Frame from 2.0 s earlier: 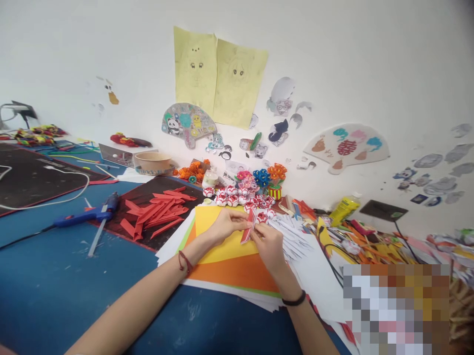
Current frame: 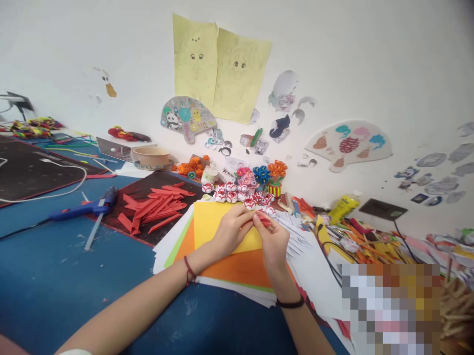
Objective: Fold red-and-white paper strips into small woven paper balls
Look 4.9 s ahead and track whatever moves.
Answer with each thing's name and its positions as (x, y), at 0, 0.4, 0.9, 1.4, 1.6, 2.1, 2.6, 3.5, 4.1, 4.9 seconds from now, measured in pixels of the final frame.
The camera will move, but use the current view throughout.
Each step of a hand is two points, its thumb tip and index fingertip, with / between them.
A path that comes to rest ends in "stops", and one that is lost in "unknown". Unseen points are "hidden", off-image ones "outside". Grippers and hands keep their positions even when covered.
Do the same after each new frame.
bundle of red-and-white folded paper strips: (262, 220) (263, 219) (255, 213) (258, 217) (256, 220) (253, 220) (255, 219) (257, 217) (275, 213) (334, 220)
left hand: (254, 220)/(257, 220) (253, 223)/(256, 219) (254, 218)/(255, 215) (261, 224)/(258, 223) (260, 227)/(258, 225) (256, 228)/(252, 226) (255, 230)/(248, 225) (254, 226)/(249, 229) (262, 216)/(263, 217) (288, 209)/(298, 213)
right hand: (254, 216)/(257, 211) (256, 216)/(255, 210) (256, 217)/(254, 213) (258, 218)/(258, 216) (257, 219)/(259, 216) (252, 219)/(253, 230) (254, 217)/(256, 228) (255, 217)/(254, 227) (280, 209)/(272, 211) (345, 219)/(338, 220)

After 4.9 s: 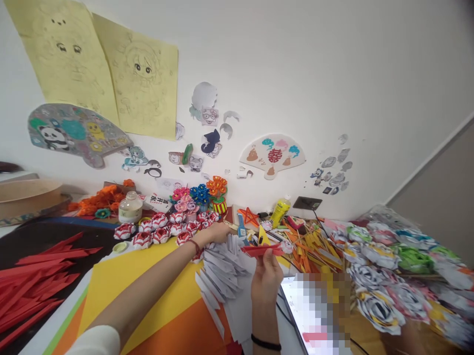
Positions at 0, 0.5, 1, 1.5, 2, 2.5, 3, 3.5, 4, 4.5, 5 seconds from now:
left hand: (226, 236)/(237, 236) (224, 248)/(231, 248) (225, 245)/(232, 246) (229, 240)/(225, 238) (223, 244)/(225, 242) (224, 243)/(223, 242) (225, 244)/(224, 240) (233, 244)/(232, 238) (235, 244)/(238, 239) (237, 244)/(241, 238) (239, 241)/(238, 238)

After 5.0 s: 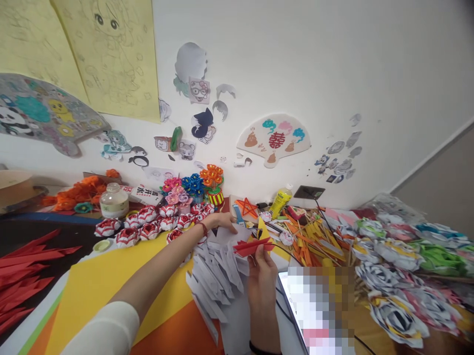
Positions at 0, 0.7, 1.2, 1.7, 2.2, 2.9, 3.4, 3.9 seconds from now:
bundle of red-and-white folded paper strips: (253, 247) (253, 247) (253, 246) (254, 247) (253, 247) (260, 249) (263, 249) (251, 250)
small white paper sheet: (240, 234) (238, 235) (234, 235) (233, 236) (231, 236) (235, 234) (242, 244) (237, 243)
right hand: (260, 244)/(257, 242) (259, 243)/(257, 242) (259, 243)/(257, 242) (259, 244)/(257, 243) (259, 244)/(256, 242) (267, 246)/(264, 248) (267, 246)/(265, 252) (256, 245)/(253, 247)

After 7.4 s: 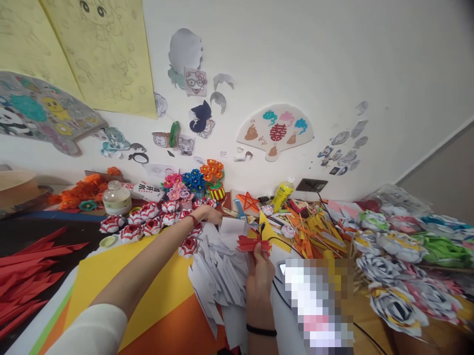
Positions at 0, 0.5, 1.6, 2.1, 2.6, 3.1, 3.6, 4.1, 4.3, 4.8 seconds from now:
red-and-white paper flower ball: hidden hidden (209, 205) (209, 205) (210, 190) (212, 174) (218, 206) stops
left hand: (225, 228)/(225, 225) (227, 224)/(229, 227) (198, 209)/(200, 210) (208, 197)/(209, 191) unknown

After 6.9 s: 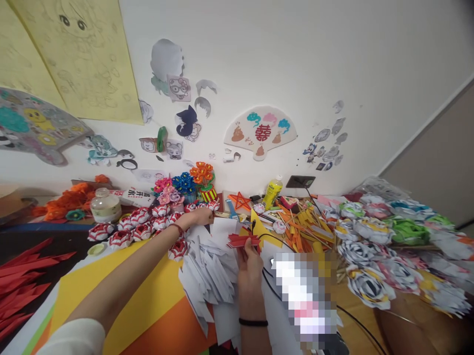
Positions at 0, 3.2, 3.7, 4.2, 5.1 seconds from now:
bundle of red-and-white folded paper strips: (243, 241) (258, 273) (224, 250) (192, 266) (182, 271)
left hand: (214, 222)/(209, 222) (272, 214)/(269, 219) (176, 259)/(179, 258) (158, 257)/(159, 259) (165, 271)/(167, 265)
right hand: (247, 235)/(247, 238) (250, 236)/(243, 230) (227, 248)/(227, 245) (193, 264)/(196, 262) (182, 269)/(184, 264)

